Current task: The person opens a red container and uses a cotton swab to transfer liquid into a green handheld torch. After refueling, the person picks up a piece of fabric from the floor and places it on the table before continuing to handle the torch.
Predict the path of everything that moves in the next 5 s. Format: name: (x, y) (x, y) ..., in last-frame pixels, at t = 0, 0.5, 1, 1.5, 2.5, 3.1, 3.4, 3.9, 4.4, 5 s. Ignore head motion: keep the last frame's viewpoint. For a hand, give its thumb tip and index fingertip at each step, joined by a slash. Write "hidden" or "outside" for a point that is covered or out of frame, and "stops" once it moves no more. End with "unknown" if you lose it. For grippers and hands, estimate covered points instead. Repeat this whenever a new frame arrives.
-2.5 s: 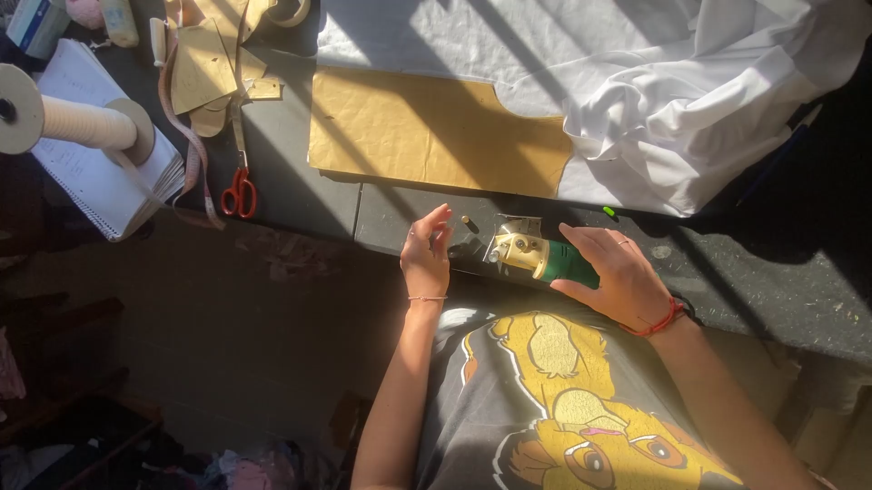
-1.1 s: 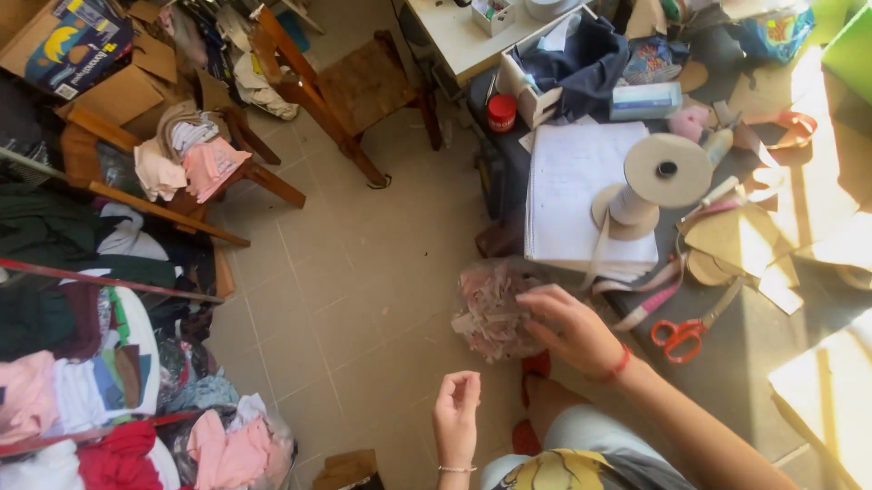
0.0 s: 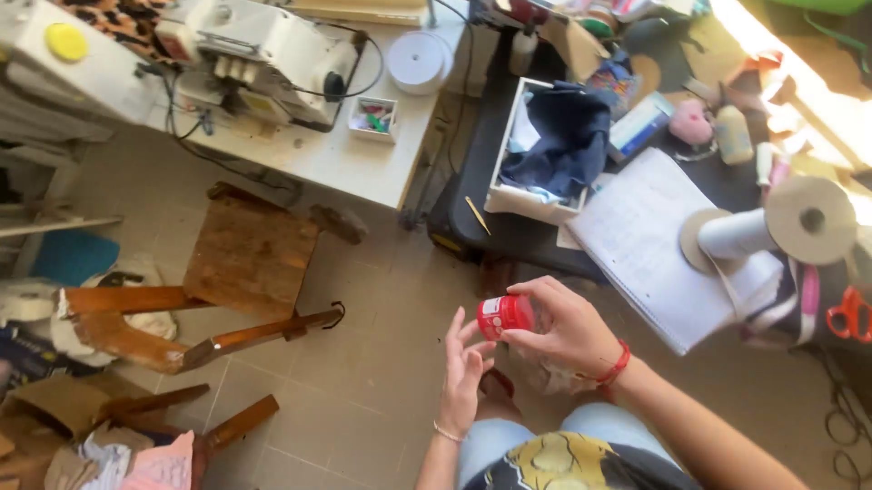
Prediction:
small red jar with white label: (500, 317) (548, 434) outside outside outside outside outside (206, 476) (149, 294) (124, 47)
red jar lid: (525, 313) (576, 435) outside outside outside outside outside (216, 482) (170, 252) (154, 23)
left hand: (473, 352)/(460, 312) (536, 400)/(507, 369) (606, 441)/(595, 407) (613, 422)/(623, 460) (651, 442)/outside (518, 473)/outside (404, 447)/(425, 484) (288, 394)/(309, 423) (243, 283)/(260, 298) (215, 144)/(247, 143)
right hand: (505, 335)/(509, 292) (532, 399)/(532, 383) (623, 463)/(618, 418) outside outside outside outside (298, 451)/(284, 419) (293, 289)/(293, 248) (370, 120)/(371, 119)

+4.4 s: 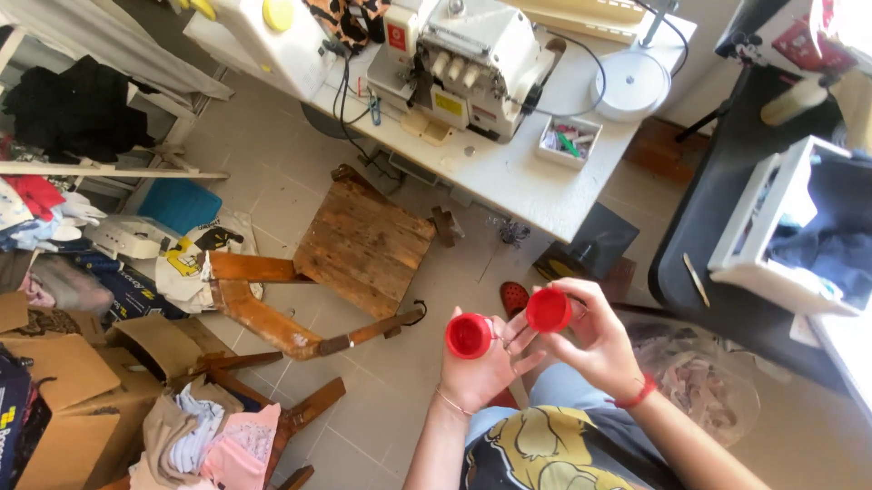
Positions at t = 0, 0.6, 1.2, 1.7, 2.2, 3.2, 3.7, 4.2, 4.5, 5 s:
small red jar with white label: (469, 336) (487, 174) (497, 173) (502, 205) (587, 306) outside outside outside outside outside
red jar lid: (549, 310) (535, 162) (533, 168) (531, 213) hidden hidden hidden hidden hidden hidden
thin metal tool with white handle: hidden hidden hidden (602, 129) (703, 374) outside outside outside hidden outside
left hand: (463, 307)/(489, 330) (469, 154)/(513, 160) (479, 156)/(520, 164) (485, 180)/(517, 195) (586, 261)/(612, 304) outside outside outside outside outside
right hand: (542, 334)/(552, 289) (588, 142)/(587, 141) (589, 136)/(592, 141) (613, 137)/(618, 133) (742, 411)/(757, 398) outside outside outside unknown

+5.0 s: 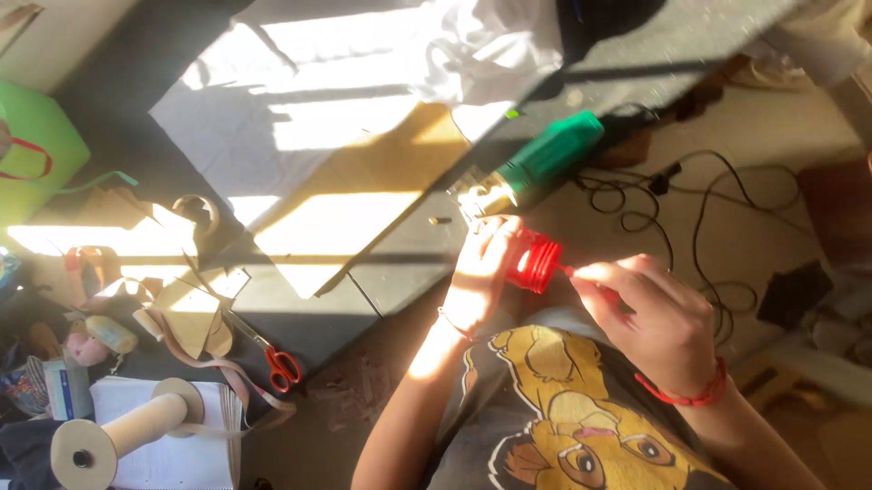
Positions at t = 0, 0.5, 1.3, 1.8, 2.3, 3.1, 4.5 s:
small red jar with white label: (531, 260) (466, 196) (456, 176) (440, 223) (440, 237) stops
thin metal tool with white handle: (565, 269) (478, 179) (497, 155) (516, 171) hidden hidden (483, 197)
left hand: (546, 277)/(527, 241) (435, 165)/(469, 175) (418, 169)/(440, 159) (398, 214)/(423, 207) (400, 226)/(432, 223) (397, 221)/(432, 218) (393, 221)/(431, 217)
right hand: (582, 274)/(586, 276) (494, 189)/(498, 181) (512, 139)/(511, 137) (524, 149)/(528, 153) (513, 150)/(523, 155) (512, 149)/(519, 156) (485, 186)/(494, 175)

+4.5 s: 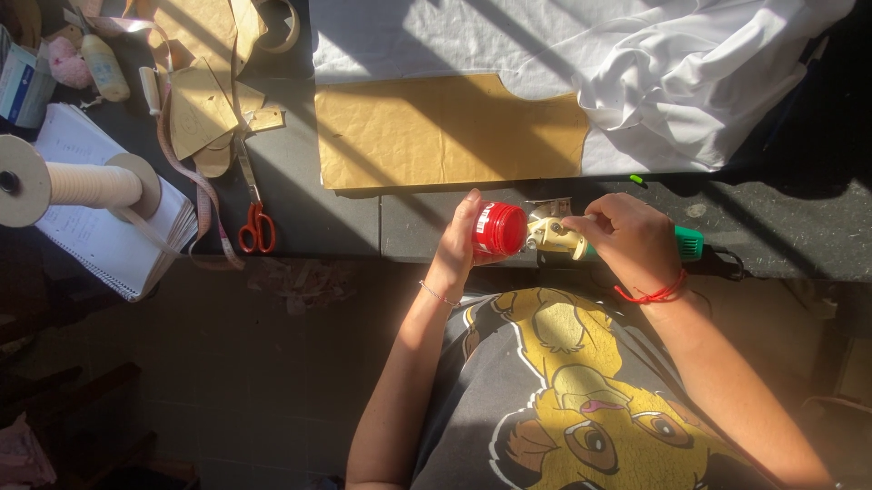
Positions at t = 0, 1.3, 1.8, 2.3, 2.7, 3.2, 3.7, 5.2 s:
thin metal tool with white handle: (561, 226) (586, 217) (591, 215) (588, 217) (586, 216) (588, 214) (591, 216) (585, 210)
right hand: (571, 218)/(588, 216) (593, 211)/(605, 207) (604, 206)/(615, 204) (598, 208)/(609, 206) (593, 211)/(604, 208) (600, 201)/(610, 202) (606, 201)/(615, 205) (577, 191)/(589, 200)

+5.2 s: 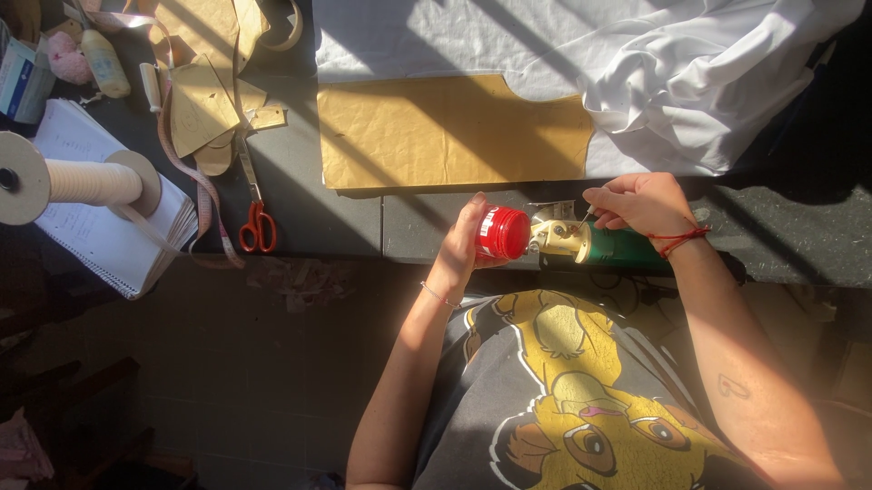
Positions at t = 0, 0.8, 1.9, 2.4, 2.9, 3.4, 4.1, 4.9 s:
thin metal tool with white handle: (589, 214) (586, 211) (598, 210) (600, 209) (600, 209) (594, 212) (602, 210) (612, 202)
right hand: (582, 195)/(593, 204) (579, 190)/(592, 205) (613, 193)/(608, 192) (613, 191)/(608, 192) (617, 190)/(611, 193) (608, 194)/(603, 196) (612, 190)/(615, 198) (635, 182)/(635, 188)

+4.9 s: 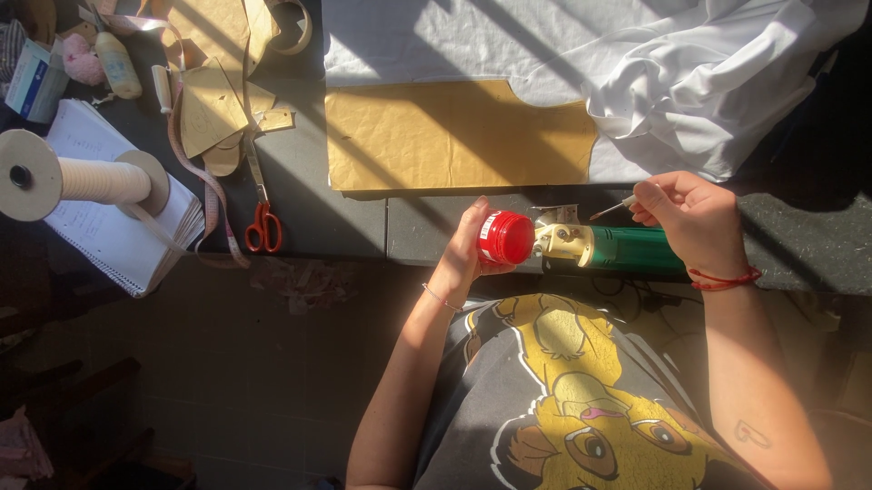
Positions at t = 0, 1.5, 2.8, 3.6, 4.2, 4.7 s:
thin metal tool with white handle: (616, 207) (549, 244) (601, 219) stops
right hand: (639, 187)/(639, 193) (558, 243)/(556, 245) (618, 211)/(611, 208) stops

